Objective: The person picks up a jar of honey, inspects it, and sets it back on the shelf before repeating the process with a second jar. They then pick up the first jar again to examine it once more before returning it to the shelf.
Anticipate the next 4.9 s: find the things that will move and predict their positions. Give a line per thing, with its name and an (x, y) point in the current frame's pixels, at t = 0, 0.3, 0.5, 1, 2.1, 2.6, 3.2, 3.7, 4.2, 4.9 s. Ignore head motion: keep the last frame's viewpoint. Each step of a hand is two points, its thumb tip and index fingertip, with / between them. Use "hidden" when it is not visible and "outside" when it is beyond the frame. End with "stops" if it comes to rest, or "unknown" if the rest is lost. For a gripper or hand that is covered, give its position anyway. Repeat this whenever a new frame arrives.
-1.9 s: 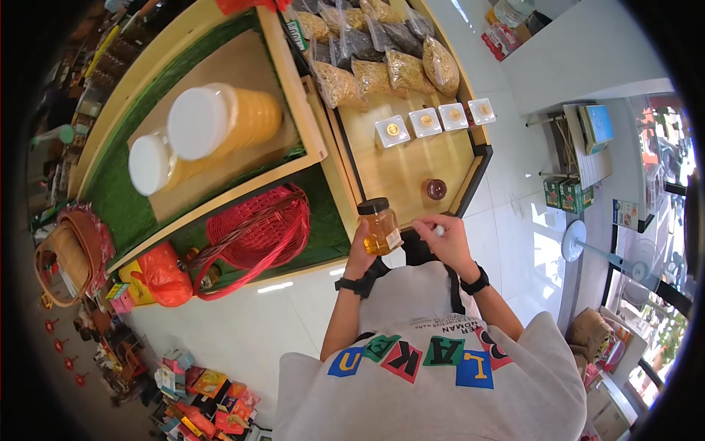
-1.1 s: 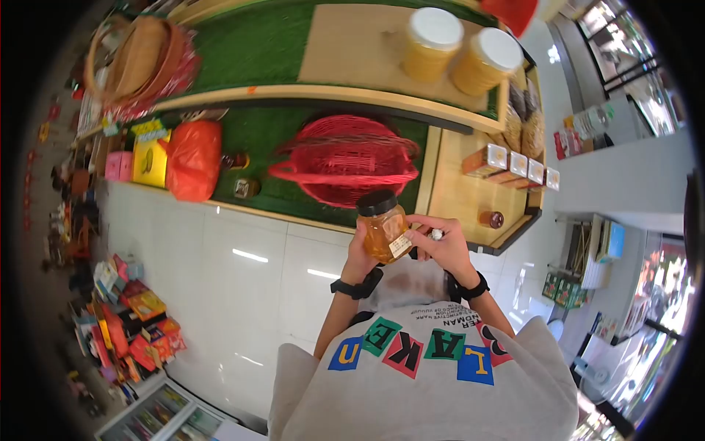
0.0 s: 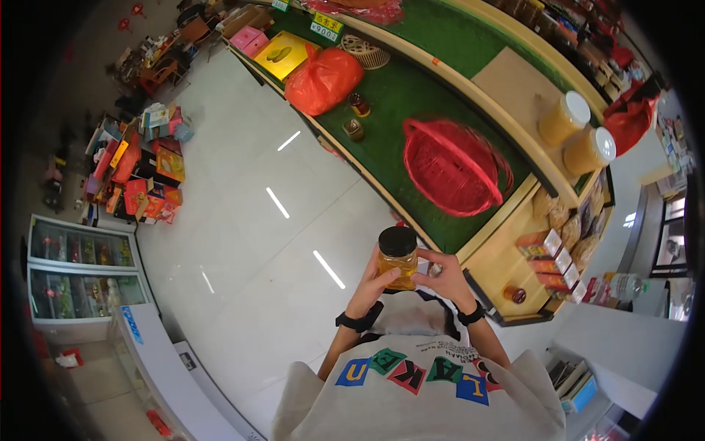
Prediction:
honey jar with black lid: (398, 259) (426, 285) (433, 289) (386, 268) (269, 195) (267, 145) (295, 100) (318, 98) (323, 94) (330, 116)
left hand: (399, 270)/(395, 240) (432, 309)/(430, 265) (436, 312)/(435, 269) (384, 290)/(389, 248) (268, 206)/(272, 189) (265, 146)/(270, 141) (293, 96)/(300, 98) (314, 95)/(314, 88) (318, 98)/(322, 90) (336, 110)/(339, 115)
right hand: (412, 279)/(416, 253) (420, 313)/(426, 290) (425, 313)/(431, 290) (383, 290)/(393, 270) (262, 214)/(275, 201) (263, 155)/(275, 152) (291, 103)/(302, 109) (316, 98)/(325, 109) (323, 90)/(319, 109) (336, 113)/(337, 118)

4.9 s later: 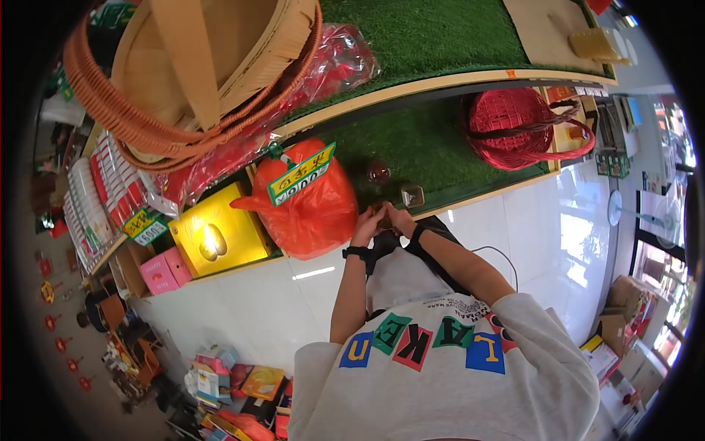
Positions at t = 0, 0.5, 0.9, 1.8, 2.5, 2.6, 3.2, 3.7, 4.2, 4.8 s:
honey jar with black lid: (412, 196) (412, 196) (412, 196) (412, 196) (419, 203) (423, 206) (452, 249) (512, 273) (548, 297) (572, 315)
left hand: (382, 207)/(382, 205) (376, 205)/(379, 201) (375, 206)/(380, 203) (359, 230)/(361, 227) (353, 250)/(350, 238) (366, 243)/(359, 224) (438, 279)/(446, 190) (497, 300)/(504, 256) (535, 313)/(545, 271) (572, 321)/(562, 307)
right hand: (383, 209)/(381, 208) (381, 204)/(390, 222) (385, 213)/(389, 215) (432, 222)/(426, 212) (424, 194)/(423, 204) (433, 199)/(432, 210) (486, 267)/(461, 225) (539, 299)/(525, 258) (572, 296)/(550, 307) (588, 316)/(566, 334)

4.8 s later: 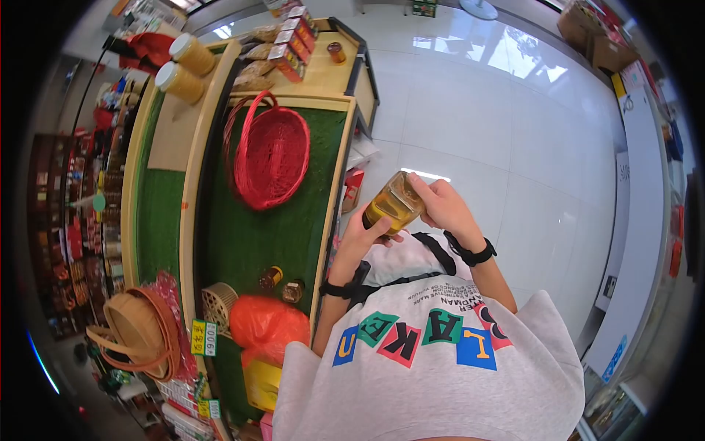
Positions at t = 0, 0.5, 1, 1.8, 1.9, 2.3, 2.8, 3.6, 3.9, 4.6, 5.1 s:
honey jar with black lid: (394, 205) (447, 148) (496, 100) (479, 54) (474, 51) (438, 50) outside (445, 0) outside outside (324, 14)
crumpled white tissue: hidden hidden hidden hidden hidden (475, 48) outside outside hidden hidden hidden
left hand: (388, 216)/(391, 208) (425, 144)/(449, 158) (504, 105)/(487, 67) (481, 57)/(440, 7) (471, 58)/(435, 26) (453, 69)/(426, 37) outside outside outside outside (327, 14)/(317, 20)
right hand: (415, 172)/(429, 218) (481, 127)/(485, 173) (528, 106)/(510, 105) (515, 56)/(478, 51) (507, 56)/(470, 55) (466, 67)/(437, 27) (487, 13)/outside outside outside outside (325, 7)/(317, 9)

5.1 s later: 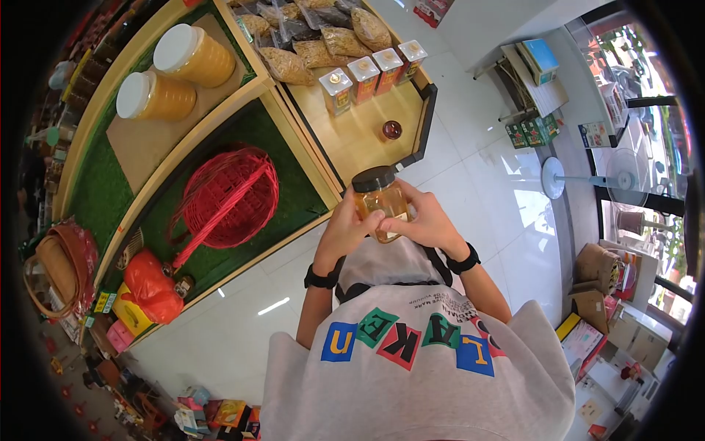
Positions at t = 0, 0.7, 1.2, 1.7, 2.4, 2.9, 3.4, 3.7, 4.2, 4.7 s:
honey jar with black lid: (381, 204) (372, 169) (364, 152) (364, 148) stops
left hand: (382, 211)/(373, 182) (375, 178)/(368, 148) (369, 156)/(362, 135) (367, 154)/(357, 136) (333, 175)/(328, 165) (349, 202)/(339, 187) (453, 251)/(453, 236) (465, 259)/(466, 243) (436, 296)/(435, 282) (402, 323)/(405, 312)
right hand: (382, 225)/(386, 181) (380, 183)/(386, 154) (367, 151)/(371, 147) (367, 148)/(371, 142) (410, 180)/(408, 180) (414, 192)/(403, 193) (447, 210)/(440, 213) (455, 223)/(454, 224) (436, 231)/(439, 231) (416, 237)/(416, 235)

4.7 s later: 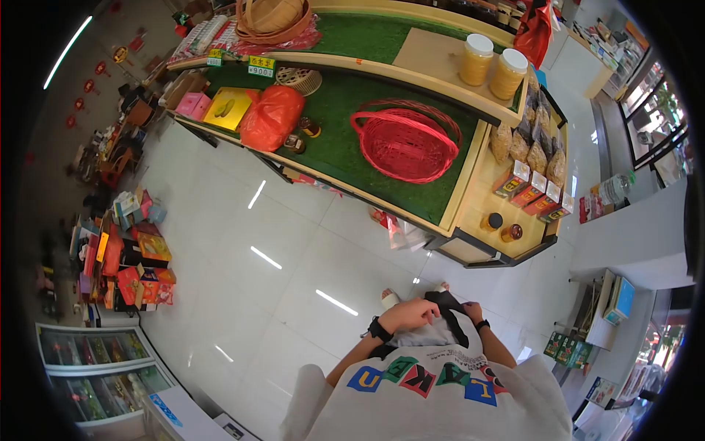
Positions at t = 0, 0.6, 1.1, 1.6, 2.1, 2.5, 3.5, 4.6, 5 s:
dark honey jar with yellow lid: (511, 233) (511, 233) (511, 233) (515, 232) (511, 238) (536, 231) (517, 198) (379, 284) (324, 246)
left hand: (426, 319)/(437, 315) (471, 275)/(476, 277) (526, 257)/(524, 261) (521, 265)/(520, 271) (519, 258)/(521, 262) (516, 244)/(524, 231) (535, 210)/(518, 197) (407, 322)/(342, 275) (340, 282)/(276, 253)
right hand: (462, 304)/(461, 305) (477, 265)/(476, 267) (511, 250)/(510, 252) (522, 223)/(512, 233) (514, 228)/(511, 242) (537, 227)/(537, 232) (536, 217)/(519, 184) (399, 310)/(371, 265) (352, 263)/(315, 248)

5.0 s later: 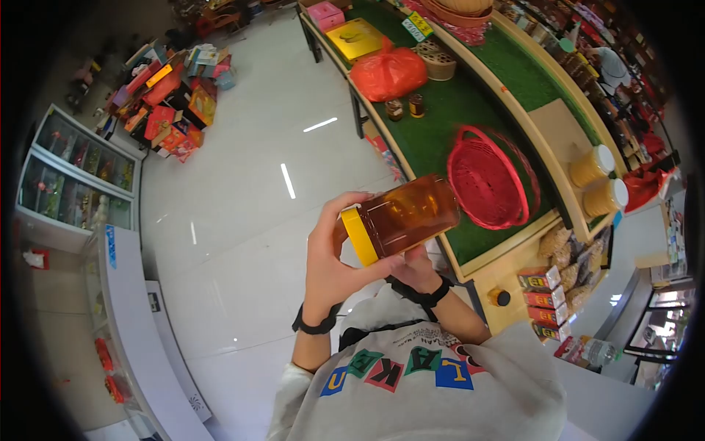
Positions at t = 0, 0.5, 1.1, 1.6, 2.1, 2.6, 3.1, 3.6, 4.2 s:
dark honey jar with yellow lid: (401, 218) (387, 123) (392, 81) (335, 52) (331, 41) (346, 42) (355, 36) (387, 33) (425, 47)
left hand: (400, 262)/(363, 193) (376, 107)/(328, 78) (379, 45)/(388, 47) (328, 47)/(340, 44) (315, 37)/(329, 30) (329, 39)/(343, 33) (338, 34)/(348, 25) (370, 31)/(381, 22) (422, 49)/(429, 46)
right hand: (412, 252)/(382, 212) (437, 139)/(393, 130) (389, 114)/(387, 98) (332, 57)/(338, 59) (346, 35)/(326, 41) (362, 42)/(338, 41) (371, 31)/(347, 36) (403, 32)/(377, 29) (414, 48)/(424, 46)

